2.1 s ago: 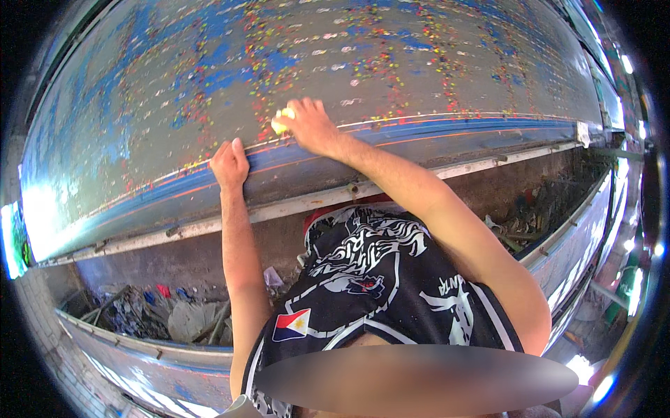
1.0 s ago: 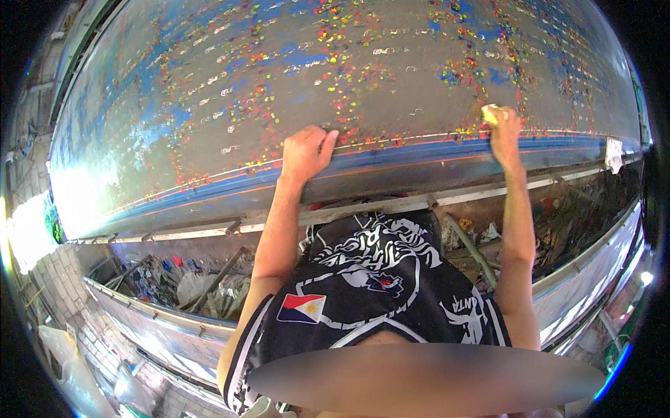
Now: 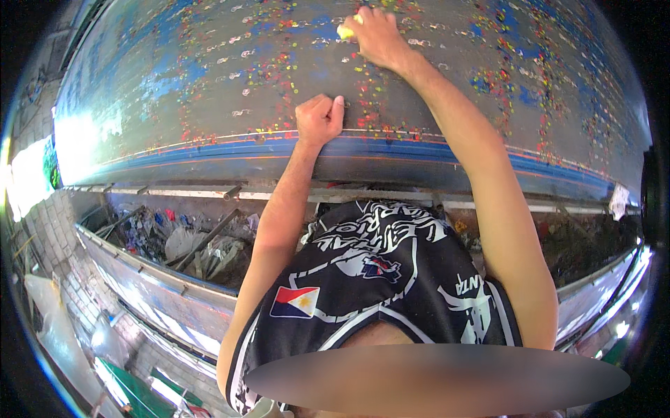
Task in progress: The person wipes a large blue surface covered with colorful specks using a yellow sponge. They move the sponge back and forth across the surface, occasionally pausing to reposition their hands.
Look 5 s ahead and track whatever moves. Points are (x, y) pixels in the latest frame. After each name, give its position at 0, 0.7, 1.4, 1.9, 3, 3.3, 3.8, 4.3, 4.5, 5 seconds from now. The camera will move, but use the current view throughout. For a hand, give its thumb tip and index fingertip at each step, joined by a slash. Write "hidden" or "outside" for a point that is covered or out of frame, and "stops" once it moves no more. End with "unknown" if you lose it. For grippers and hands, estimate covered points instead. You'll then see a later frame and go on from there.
yellow sponge: (349, 28) (497, 137) (482, 30) hidden (400, 127) (509, 128) (523, 158) (526, 51) (517, 11) (510, 11)
left hand: (340, 98)/(327, 114) (343, 95)/(333, 109) (338, 96)/(327, 112) (345, 102)/(331, 115) (325, 89)/(321, 100) (312, 86)/(312, 101) (407, 97)/(389, 112) (518, 125)/(509, 135) stops
right hand: (355, 40)/(347, 27) (492, 142)/(497, 127) (478, 36)/(482, 25) outside (410, 133)/(396, 124) (503, 135)/(506, 122) (526, 166)/(525, 150) (524, 62)/(525, 49) (519, 19)/(519, 9) (515, 18)/(513, 5)

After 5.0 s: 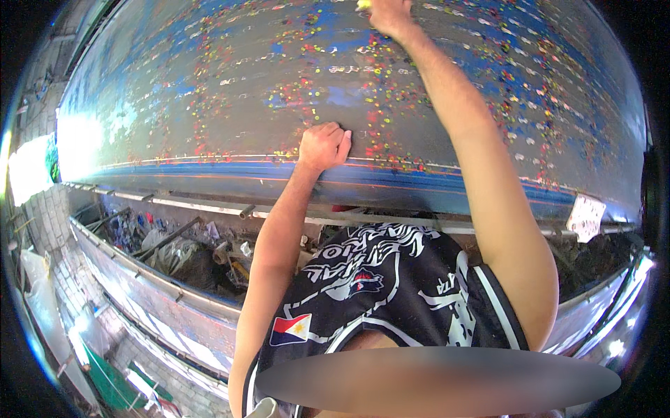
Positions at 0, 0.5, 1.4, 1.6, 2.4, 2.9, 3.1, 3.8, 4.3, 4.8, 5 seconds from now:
yellow sponge: (364, 4) (374, 150) (420, 162) (482, 147) (375, 100) (488, 51) (467, 45) (377, 32) (418, 148) (511, 154) (544, 156)
left hand: (348, 134)/(338, 143) (348, 128)/(341, 134) (347, 117)/(338, 125) (345, 115)/(337, 127) (334, 117)/(326, 130) (336, 121)/(330, 137) (340, 123)/(332, 139) (344, 118)/(337, 130) (338, 113)/(330, 123) (332, 111)/(320, 118) (364, 117)/(346, 121)
right hand: (371, 11)/outside (386, 154)/(370, 145) (431, 168)/(416, 159) (486, 153)/(478, 139) (385, 110)/(376, 102) (490, 58)/(487, 45) (482, 14)/(483, 7) (383, 43)/(374, 29) (425, 156)/(414, 147) (512, 166)/(513, 152) (543, 164)/(545, 152)

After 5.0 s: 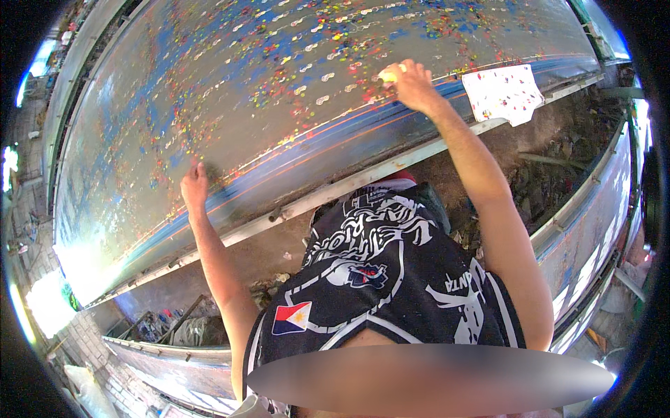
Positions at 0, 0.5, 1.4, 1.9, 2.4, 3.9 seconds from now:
yellow sponge: (390, 74) (468, 44) (314, 28) (338, 66) (364, 114) outside
left hand: (202, 163)/(199, 171) (308, 101)/(301, 116) (324, 99)/(321, 108) (327, 96)/(323, 104) (327, 92)/(322, 101) (317, 100)/(314, 115)
right hand: (395, 83)/(389, 69) (465, 48)/(471, 39) (324, 31)/(315, 21) (310, 15)/(299, 8) (379, 117)/(361, 112) outside

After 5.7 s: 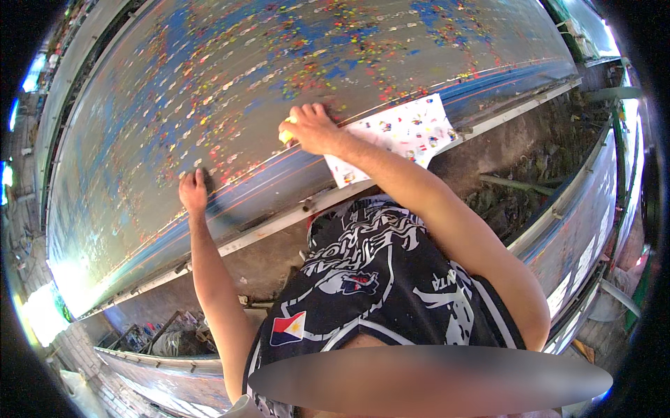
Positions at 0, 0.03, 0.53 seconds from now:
yellow sponge: (288, 132) (296, 125) (421, 80)
left hand: (197, 171)/(195, 180) (197, 170)/(195, 180) (375, 111)/(368, 113)
right hand: (291, 143)/(281, 134) (301, 134)/(292, 125) (432, 86)/(418, 78)

